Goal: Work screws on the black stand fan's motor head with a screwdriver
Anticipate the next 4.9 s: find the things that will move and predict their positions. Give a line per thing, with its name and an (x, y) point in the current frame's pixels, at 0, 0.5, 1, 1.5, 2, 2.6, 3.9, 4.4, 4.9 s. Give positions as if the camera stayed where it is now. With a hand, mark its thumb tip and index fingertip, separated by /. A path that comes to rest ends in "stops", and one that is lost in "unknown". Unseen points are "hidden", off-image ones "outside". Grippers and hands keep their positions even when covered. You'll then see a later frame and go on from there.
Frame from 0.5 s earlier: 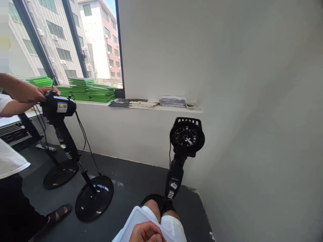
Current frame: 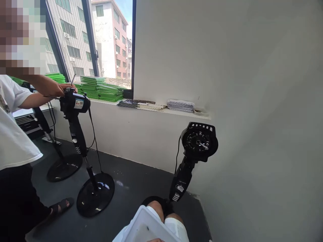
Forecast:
red and black screwdriver: hidden outside (241, 208) (246, 172) (251, 142) (245, 134) (216, 125) (199, 128) (198, 129)

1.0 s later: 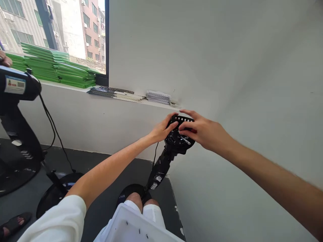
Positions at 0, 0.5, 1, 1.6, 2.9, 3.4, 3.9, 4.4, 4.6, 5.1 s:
red and black screwdriver: (214, 192) (220, 159) (225, 132) (220, 125) (199, 116) (189, 122) (188, 122) (185, 123) (184, 127) (194, 146)
left hand: (177, 123)/(179, 114) (179, 120)/(180, 113) (179, 121)/(182, 119) (177, 122)/(181, 118) (175, 134)/(174, 127) (175, 134)/(174, 131) (176, 134)/(173, 131) (175, 134)/(173, 130) (175, 134)/(173, 130) (174, 134)/(176, 132)
right hand: (180, 129)/(180, 131) (178, 129)/(178, 131) (176, 130)/(177, 134) (173, 127)/(177, 132) (184, 110)/(182, 115) (191, 99)/(200, 125) (192, 101)/(196, 126) (192, 102)/(194, 128) (187, 117)/(189, 133) (190, 147)/(204, 153)

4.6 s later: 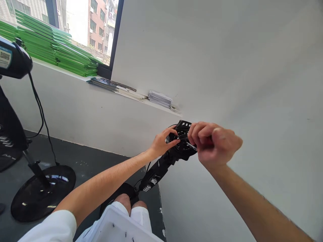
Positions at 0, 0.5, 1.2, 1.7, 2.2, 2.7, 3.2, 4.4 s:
red and black screwdriver: (203, 140) (204, 159) (206, 162) (201, 158) (208, 160) (198, 149) (201, 150) (204, 149)
left hand: (179, 140)/(177, 136) (177, 140)/(180, 138) (177, 144)/(178, 139) (174, 138)/(176, 137) (174, 143)/(178, 139) (175, 137)/(177, 140) (173, 136)/(173, 137) (163, 140)/(174, 141)
right hand: (211, 129)/(207, 147) (200, 160)/(215, 169) (203, 163)/(213, 167) (202, 161)/(204, 156) (203, 156)/(213, 162) (199, 151)/(202, 148) (196, 149)/(204, 148) (199, 148)/(208, 150)

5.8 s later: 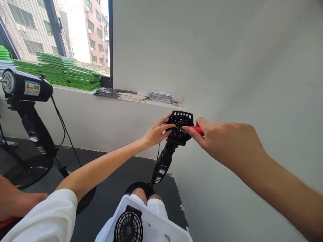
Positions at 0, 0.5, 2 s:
red and black screwdriver: (195, 130) (191, 128) (186, 133)
right hand: (189, 127)/(202, 131) (191, 129)/(200, 131) (185, 133)/(191, 132)

